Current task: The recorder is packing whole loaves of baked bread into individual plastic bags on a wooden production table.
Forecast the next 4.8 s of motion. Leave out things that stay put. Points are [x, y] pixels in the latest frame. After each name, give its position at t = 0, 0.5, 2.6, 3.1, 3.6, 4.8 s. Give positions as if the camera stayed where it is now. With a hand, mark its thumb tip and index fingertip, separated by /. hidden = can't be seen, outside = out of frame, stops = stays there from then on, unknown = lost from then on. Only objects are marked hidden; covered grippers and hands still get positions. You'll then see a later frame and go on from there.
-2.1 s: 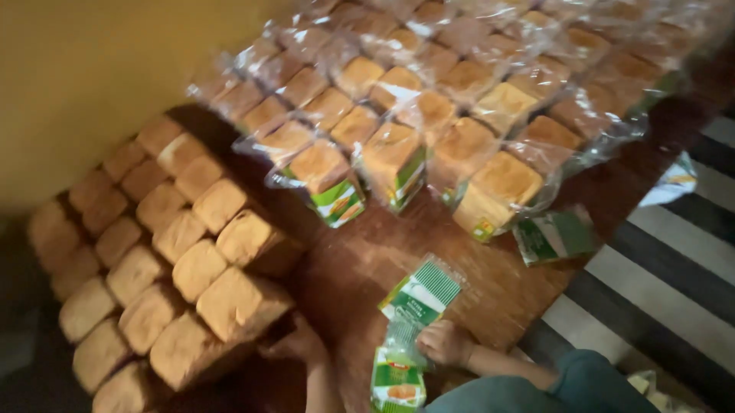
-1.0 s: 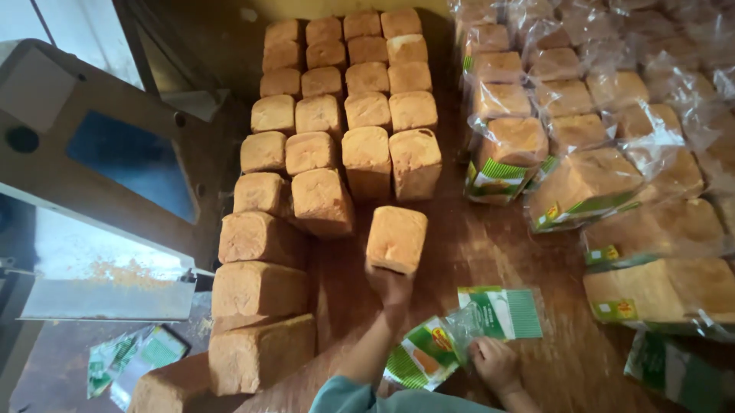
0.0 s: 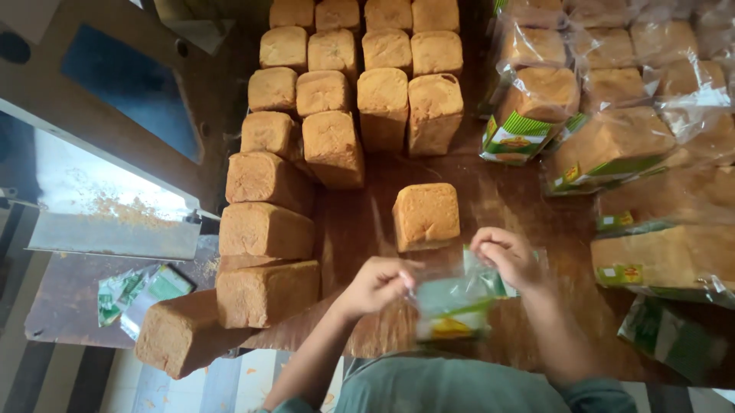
golden bread loaf: [426, 216] [426, 216] hidden hidden [364, 276] [620, 186]
clear bread bag with green label: [451, 305] [427, 257] hidden hidden [360, 262] [603, 201]
left hand: [415, 285]/[413, 288] [396, 202]/[396, 202] unknown
right hand: [485, 252]/[478, 257] [459, 200]/[455, 197] unknown

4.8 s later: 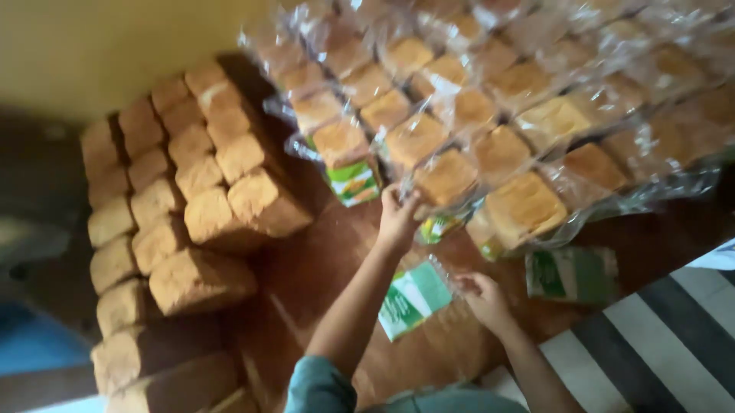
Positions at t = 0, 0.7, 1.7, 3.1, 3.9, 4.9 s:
golden bread loaf: [444, 184] [456, 198] stops
clear bread bag with green label: [415, 298] [415, 320] [390, 332] [394, 309] [392, 289] [444, 319]
left hand: [416, 197]/[406, 190] [364, 349]/[363, 340] [282, 403]/[323, 355] [350, 368]/[335, 381] [341, 355]/[326, 349] [390, 339]/[396, 335]
right hand: [459, 284]/[455, 279] [426, 312]/[420, 291] [421, 307]/[414, 289] [419, 322]/[416, 299] [433, 294]/[441, 302] [451, 312]/[452, 304]

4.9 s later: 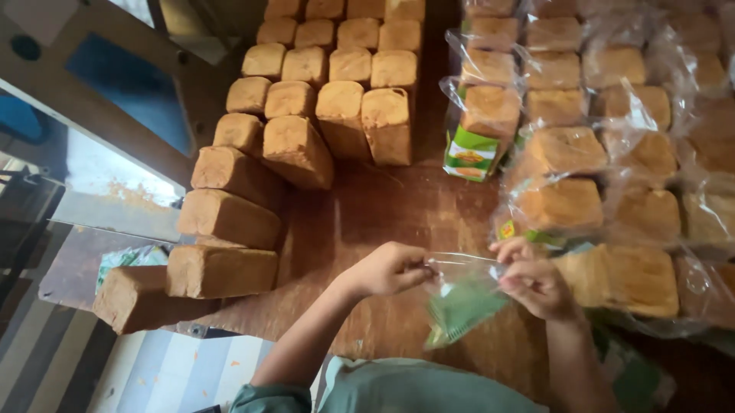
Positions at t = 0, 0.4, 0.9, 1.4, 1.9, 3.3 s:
golden bread loaf: [387, 123] [387, 123] [387, 123] [397, 138] [392, 177] [365, 220]
clear bread bag with green label: [463, 301] [406, 280] [427, 223] [398, 207] [390, 237] [369, 274]
left hand: [425, 273]/[431, 273] [420, 261]/[411, 247] [364, 172]/[363, 176] [378, 177]/[370, 154] [376, 208]/[377, 201] [341, 237]/[343, 239]
right hand: [491, 288]/[495, 283] [418, 266]/[412, 234] [441, 172]/[433, 172] [413, 159]/[406, 176] [407, 180]/[401, 187] [409, 237]/[408, 251]

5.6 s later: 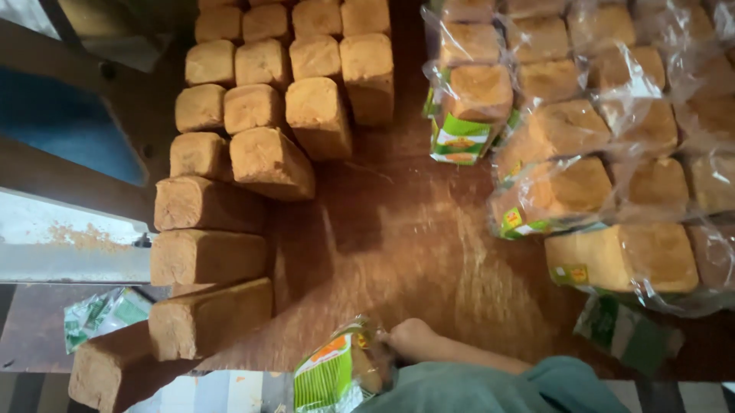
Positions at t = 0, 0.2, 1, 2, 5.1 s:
golden bread loaf: [350, 369] [345, 376] [475, 192] [519, 146] [519, 140]
clear bread bag with green label: [333, 373] [330, 378] [470, 191] [511, 155] [512, 151]
right hand: [393, 351]/[384, 337] [402, 371]/[397, 366] [519, 180]/[516, 180] [490, 253]/[487, 236] unknown

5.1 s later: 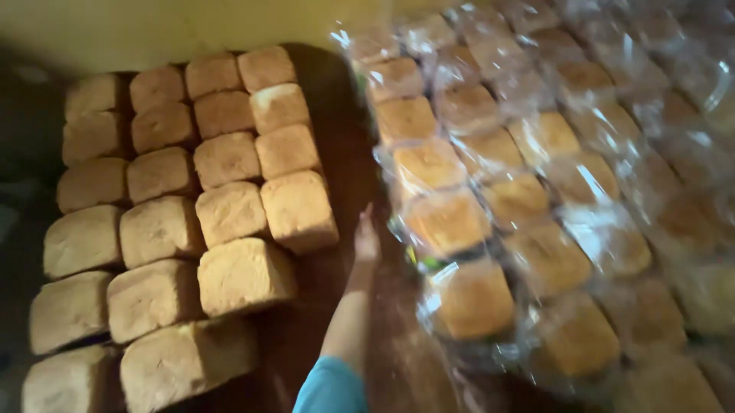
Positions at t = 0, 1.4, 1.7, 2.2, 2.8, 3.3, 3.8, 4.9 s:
clear bread bag with green label: hidden outside outside outside outside [388, 403] outside outside
left hand: [362, 214]/[371, 203] outside outside outside outside outside outside outside

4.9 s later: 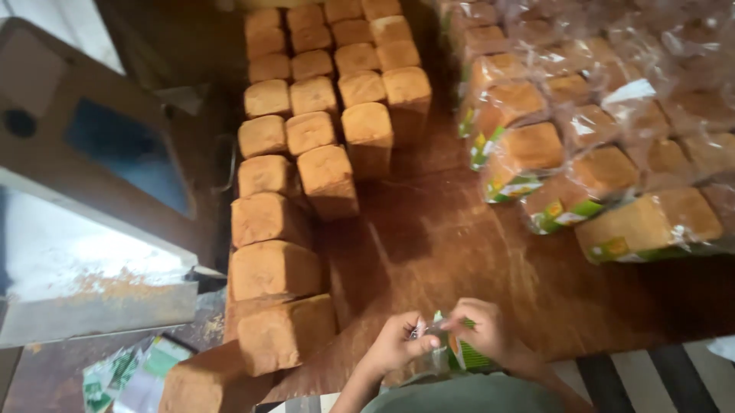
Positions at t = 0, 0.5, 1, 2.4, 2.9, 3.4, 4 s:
golden bread loaf: [367, 137] [367, 137] [367, 137] [420, 200] [470, 201] stops
clear bread bag with green label: [457, 346] [476, 323] [477, 289] [490, 288] [530, 257] [532, 276] [470, 256]
left hand: [437, 340]/[424, 337] [443, 297]/[438, 299] [421, 212]/[415, 210] [437, 222]/[400, 212] [504, 271]/[479, 230] [490, 282]/[484, 285] [436, 197]/[431, 202]
right hand: [446, 326]/[452, 323] [475, 297]/[467, 278] [500, 275]/[502, 273] [510, 263]/[509, 260] [542, 251]/[555, 246] [584, 220]/[571, 238] [497, 199]/[488, 204]

